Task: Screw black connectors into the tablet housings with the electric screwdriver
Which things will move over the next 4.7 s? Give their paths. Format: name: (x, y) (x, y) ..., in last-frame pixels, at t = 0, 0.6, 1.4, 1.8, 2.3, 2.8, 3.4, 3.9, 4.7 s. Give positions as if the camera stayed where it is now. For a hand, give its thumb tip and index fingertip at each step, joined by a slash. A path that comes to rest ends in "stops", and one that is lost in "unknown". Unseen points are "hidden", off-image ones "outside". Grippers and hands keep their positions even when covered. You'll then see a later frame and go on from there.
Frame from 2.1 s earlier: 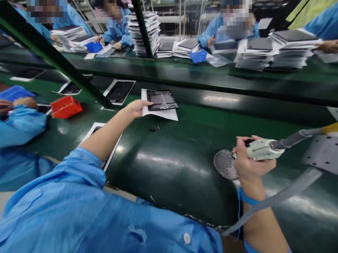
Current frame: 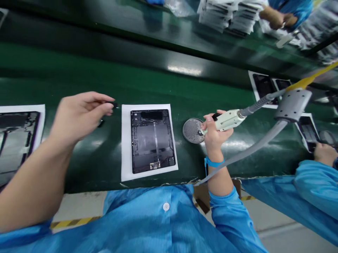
white electric screwdriver: (228, 120) (231, 125) (196, 84) (190, 86) (193, 88) (237, 112) (233, 112) (231, 112) (187, 87)
small black connector: (112, 106) (166, 110) hidden hidden hidden hidden hidden hidden hidden
left hand: (114, 107)/(116, 102) (166, 109)/(168, 112) (168, 110)/(170, 111) (168, 110)/(171, 111) (168, 110)/(170, 111) (168, 110)/(168, 114) (168, 110)/(168, 112) (169, 111)/(169, 112) (166, 111)/(169, 113)
right hand: (209, 116)/(216, 113) (211, 119)/(219, 115) (176, 83)/(186, 79) (171, 85)/(182, 82) (175, 88)/(186, 84) (218, 106)/(227, 104) (216, 107)/(224, 106) (215, 106)/(224, 105) (167, 86)/(177, 82)

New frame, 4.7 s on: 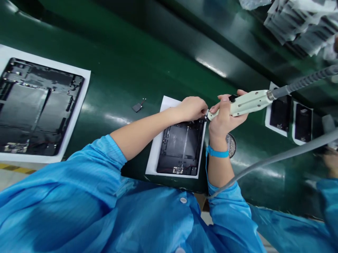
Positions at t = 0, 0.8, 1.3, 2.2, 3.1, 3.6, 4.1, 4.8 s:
white electric screwdriver: (248, 103) (262, 116) (260, 141) (260, 138) (263, 134) (277, 144) (265, 140) (255, 138)
black tablet housing on white sheet: (181, 145) (181, 145) (181, 146) (215, 62) (216, 35) stops
black tablet housing on white sheet: (280, 111) (280, 111) (280, 111) (280, 111) (248, 107) (228, 104) (182, 139) (182, 139)
left hand: (199, 113)/(201, 116) (193, 117)/(195, 115) (163, 145)/(150, 139) (185, 44)/(176, 41) unknown
right hand: (227, 95)/(235, 92) (240, 106)/(249, 105) (243, 131)/(249, 129) (252, 136)/(263, 131) (256, 132)/(264, 126) (270, 134)/(270, 132) (257, 131)/(255, 131) (241, 133)/(249, 131)

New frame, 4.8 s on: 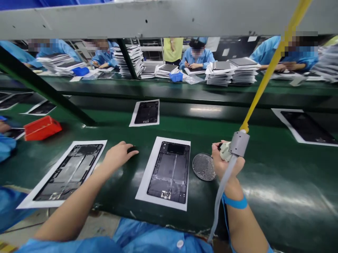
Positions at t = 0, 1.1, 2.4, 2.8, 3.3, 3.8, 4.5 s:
white electric screwdriver: (226, 150) (229, 152) (227, 150) (227, 150) (226, 149) (226, 150) (238, 150)
small black connector: (132, 149) (149, 145) (185, 143) (188, 146) (187, 147) hidden hidden
left hand: (135, 149)/(133, 146) (151, 143)/(150, 143) (187, 144)/(186, 143) (187, 144)/(187, 147) (188, 145)/(189, 148) (187, 143)/(187, 147) (190, 145)/(189, 147)
right hand: (212, 150)/(219, 146) (212, 148)/(220, 145) (213, 147)/(219, 142) (213, 147)/(218, 142) (214, 147)/(217, 144) (212, 148)/(219, 142) (218, 144)/(226, 143)

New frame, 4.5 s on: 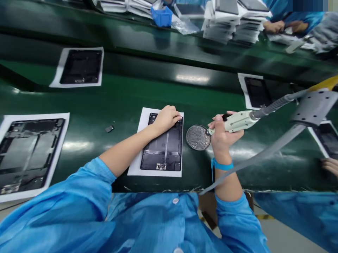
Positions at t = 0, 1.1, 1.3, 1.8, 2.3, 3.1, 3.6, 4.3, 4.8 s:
white electric screwdriver: (238, 122) (233, 118) (244, 113) (209, 97) (204, 98) (203, 98) (236, 113) (237, 124) (236, 124)
right hand: (217, 116)/(225, 114) (216, 115)/(223, 112) (217, 108)/(228, 104) (191, 98)/(200, 92) (187, 97)/(195, 93) (186, 96)/(194, 95) (212, 108)/(224, 104) (219, 117)/(232, 114) (217, 117)/(230, 114)

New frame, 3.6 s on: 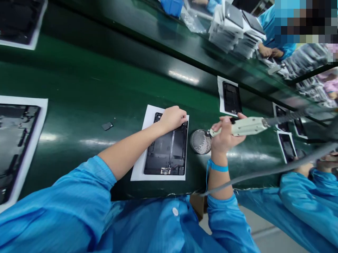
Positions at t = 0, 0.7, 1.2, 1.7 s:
white electric screwdriver: (246, 126) (241, 134) stops
right hand: (225, 118)/(234, 115) (226, 127)/(236, 125) (225, 126)/(234, 124) (224, 126)/(232, 124)

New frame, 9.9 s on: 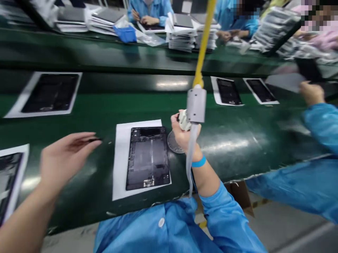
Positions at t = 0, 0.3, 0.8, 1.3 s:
white electric screwdriver: (184, 120) (191, 119) (190, 118) (200, 115)
small black connector: (95, 139) (152, 127) (163, 129) hidden
left hand: (103, 135)/(104, 134) (151, 129)/(155, 127) (163, 128)/(165, 129) (165, 129)/(165, 130)
right hand: (171, 120)/(176, 114) (177, 121)/(182, 112) (176, 118)/(180, 114) (181, 114)/(189, 110)

